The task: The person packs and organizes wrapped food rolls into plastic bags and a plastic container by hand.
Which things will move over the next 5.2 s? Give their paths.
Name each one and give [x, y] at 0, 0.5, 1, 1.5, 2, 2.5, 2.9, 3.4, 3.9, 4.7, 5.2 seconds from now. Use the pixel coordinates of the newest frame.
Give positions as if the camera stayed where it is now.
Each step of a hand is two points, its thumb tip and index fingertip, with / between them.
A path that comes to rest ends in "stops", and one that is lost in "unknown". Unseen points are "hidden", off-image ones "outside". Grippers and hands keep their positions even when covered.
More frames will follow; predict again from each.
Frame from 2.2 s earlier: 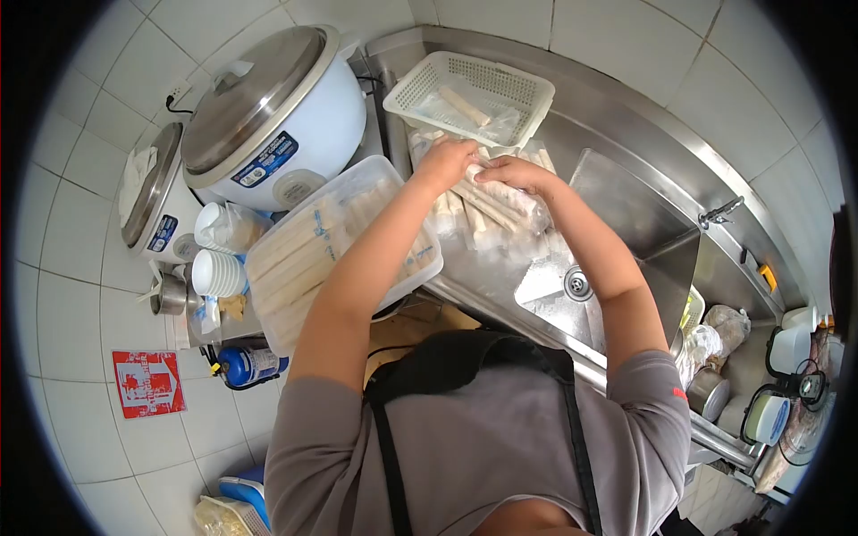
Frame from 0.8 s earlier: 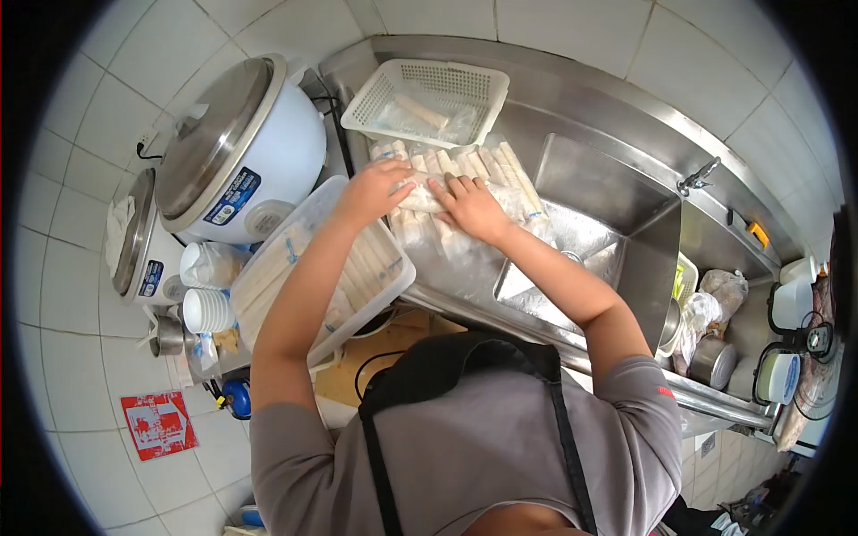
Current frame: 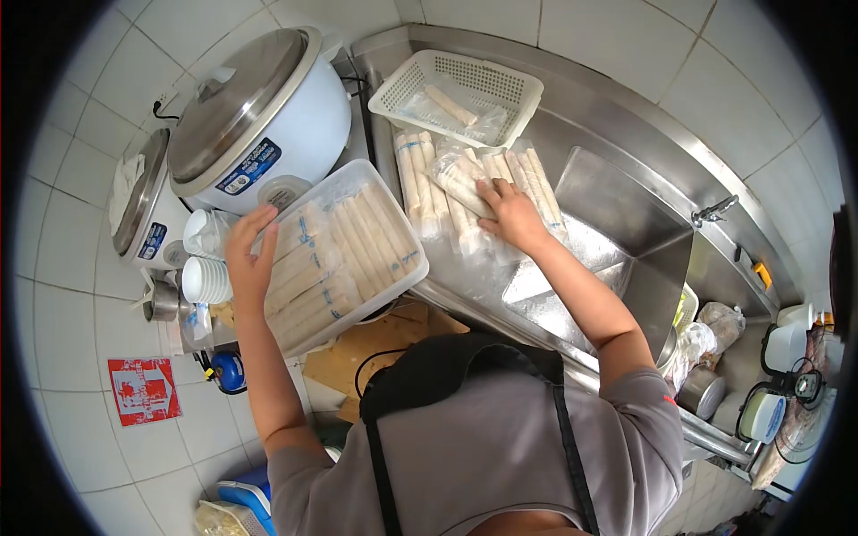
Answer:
plastic bag of food rolls: [466, 188] [557, 131] [432, 114] [439, 113] [437, 112] [442, 111] stops
clear plastic container: [335, 257] [335, 257] [335, 257] [335, 257] [335, 257] [335, 257] [319, 266] stops
plastic bag of food rolls: [298, 279] [298, 279] [298, 279] [298, 279] [298, 279] [298, 279] [298, 279] [291, 276] [293, 269] [262, 277] [301, 228]
left hand: [271, 227]/[272, 211] [248, 315]/[244, 303] [256, 373]/[250, 362] [259, 365]/[254, 355] [261, 368]/[259, 358] [257, 373]/[253, 363] [250, 335]/[241, 322] [269, 314]/[256, 284] [274, 300]/[259, 274] [266, 288]/[278, 257] [286, 230]/[286, 211]
right hand: [485, 220]/[482, 183] [560, 162]/[573, 135] [432, 120]/[436, 106] [443, 101]/[445, 98] [464, 104]/[460, 94] [460, 98]/[458, 94] [359, 171]/[353, 168] [312, 262]/[329, 236] [324, 255]/[324, 236] [269, 222]/[270, 199] [303, 235]/[310, 197]

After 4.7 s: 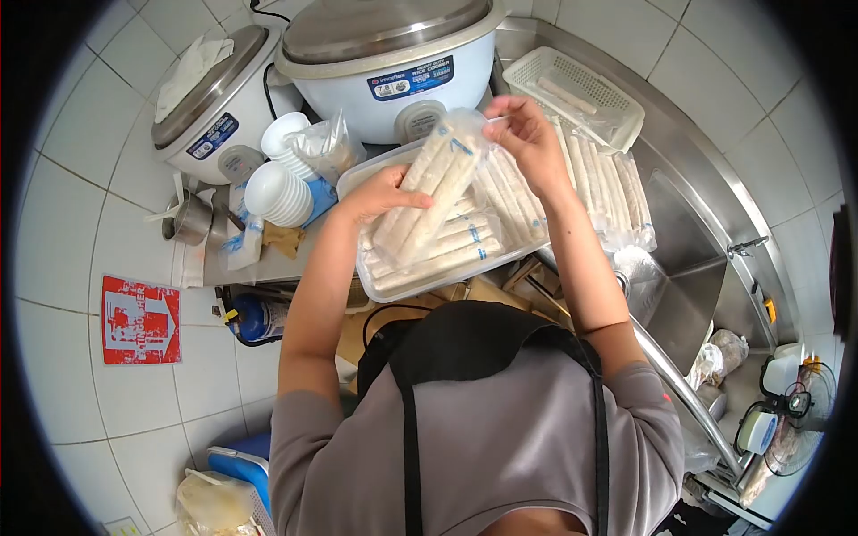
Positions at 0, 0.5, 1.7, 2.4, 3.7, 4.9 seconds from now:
plastic bag of food rolls: [432, 188] [498, 151] [514, 209] stops
plastic bag of food rolls: [405, 172] [405, 172] [429, 161] [419, 163] [424, 189] [529, 188]
left hand: [433, 201]/[439, 175] [475, 147]/[456, 133] [405, 177]/[405, 161] [417, 177]/[411, 137] [407, 193]/[395, 177] [509, 155]/[523, 139]
right hand: [491, 128]/[493, 107] [507, 158]/[510, 126] [481, 162]/[482, 154] [445, 158]/[443, 154] [451, 199]/[449, 175] [517, 175]/[530, 145]

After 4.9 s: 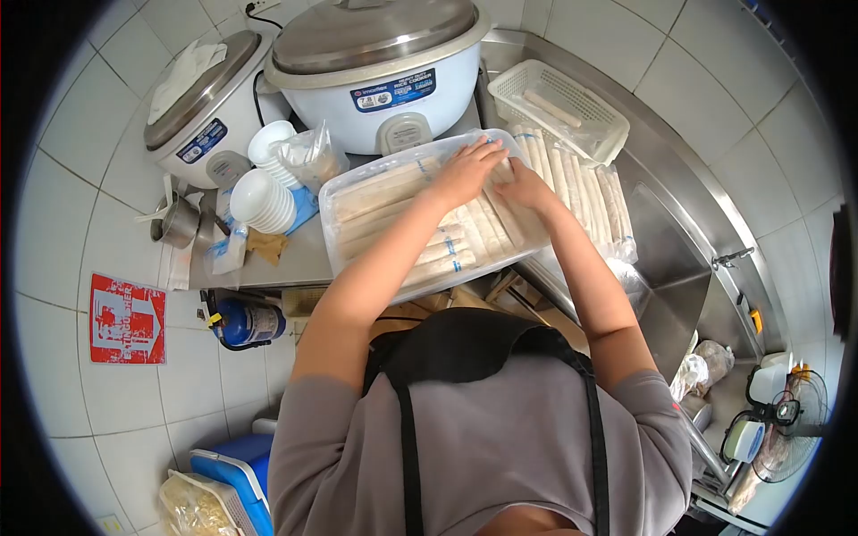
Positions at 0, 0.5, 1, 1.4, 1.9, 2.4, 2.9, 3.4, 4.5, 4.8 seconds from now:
plastic bag of food rolls: [507, 201] [507, 198] [509, 201] [514, 199] [501, 198] [502, 200] [496, 186] stops
left hand: [487, 168]/[502, 152] [505, 165]/[512, 155] [507, 170]/[508, 156] [534, 193]/[515, 156] [529, 202]/[513, 166] [527, 182]/[499, 151] [476, 168]/[469, 153] [401, 248]/[397, 237] [420, 241]/[410, 240] [414, 226]/[414, 232]
right hand: [495, 187]/[511, 158] [499, 181]/[510, 166] [527, 218]/[524, 216] [545, 194]/[545, 181] [535, 221]/[541, 192] [540, 214]/[543, 186] [505, 198]/[503, 173] [461, 233]/[469, 232] [453, 227]/[450, 201] [441, 255]/[431, 239]

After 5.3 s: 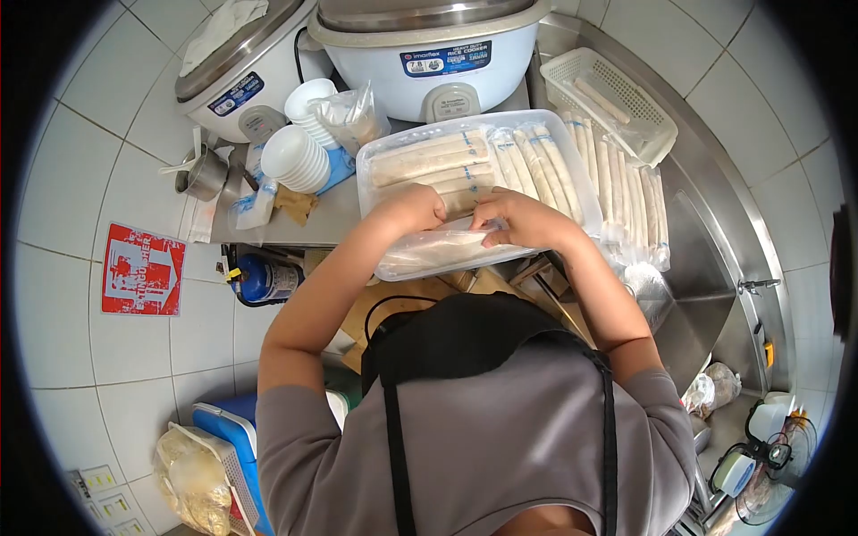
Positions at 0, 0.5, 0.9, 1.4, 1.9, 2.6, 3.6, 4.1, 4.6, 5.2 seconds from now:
plastic bag of food rolls: hidden hidden [449, 222] [460, 224] [454, 199] [455, 166] [528, 165] [525, 161] [523, 156] [508, 179]
left hand: [438, 224]/[440, 219] [440, 217]/[437, 213] [453, 231]/[438, 228] [460, 260]/[459, 241] [476, 204]/[476, 192] [472, 151]/[458, 150] [534, 159]/[529, 163] [522, 155]/[524, 151] [510, 148]/[515, 143] [511, 167]/[509, 162]
right hand: [488, 247]/[478, 230] [489, 250]/[474, 227] [493, 249]/[472, 227] [486, 230]/[463, 205] [512, 174]/[536, 154] [481, 144]/[465, 141] [550, 138]/[533, 139] [564, 123]/[537, 121] [527, 203]/[526, 167] [538, 211]/[545, 187]

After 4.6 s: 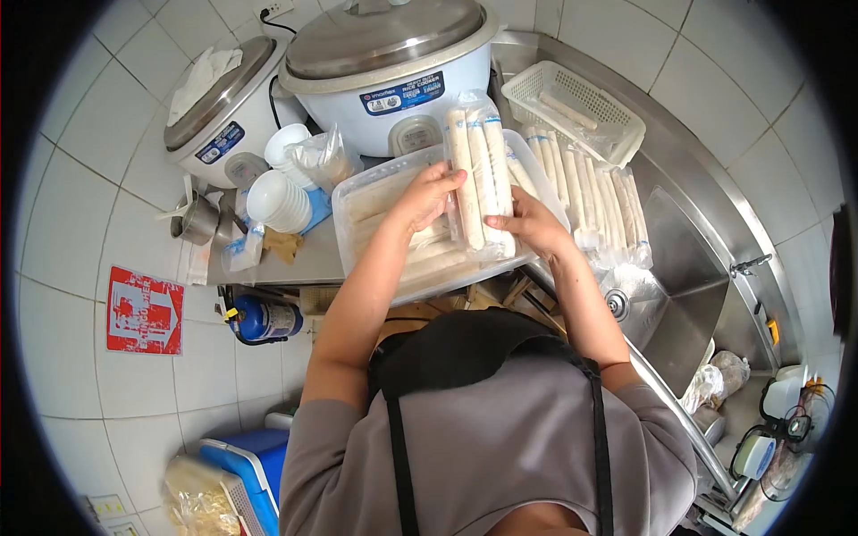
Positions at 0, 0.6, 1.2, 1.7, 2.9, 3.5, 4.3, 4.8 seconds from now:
plastic bag of food rolls: [480, 177] [472, 204] [462, 220] [464, 197] [473, 226] [481, 221] [474, 224] [491, 198]
left hand: [465, 171]/[473, 165] [474, 189]/[473, 185] [428, 230]/[440, 206] [424, 162]/[422, 154] [479, 196]/[473, 187] [479, 250]/[490, 216] [446, 243]/[455, 224] [473, 163]/[482, 146]
right hand: [486, 222]/[486, 187] [502, 228]/[509, 204] [494, 211]/[488, 186] [474, 194]/[480, 175] [517, 212]/[503, 182] [513, 210]/[509, 204] [488, 231]/[476, 196] [500, 189]/[499, 163]

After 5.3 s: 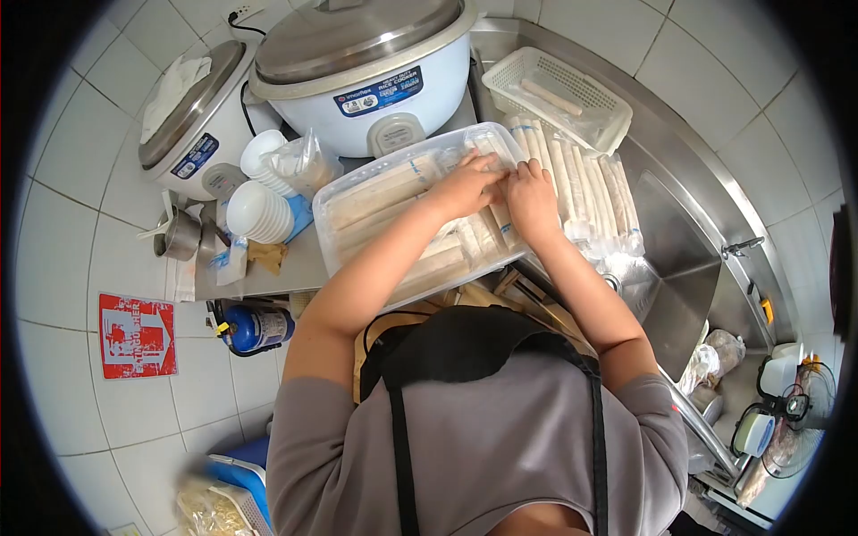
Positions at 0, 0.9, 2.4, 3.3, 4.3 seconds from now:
plastic bag of food rolls: hidden [407, 223] [415, 205] [463, 190] [466, 192]
left hand: [494, 203]/[507, 170] [392, 232]/[386, 221] [394, 189]/[416, 184] [465, 192]/[450, 204] [382, 202]/[390, 175]
right hand: [508, 196]/[516, 173] [450, 238]/[436, 221] [421, 157]/[392, 135] [460, 229]/[464, 187] [463, 227]/[463, 188]

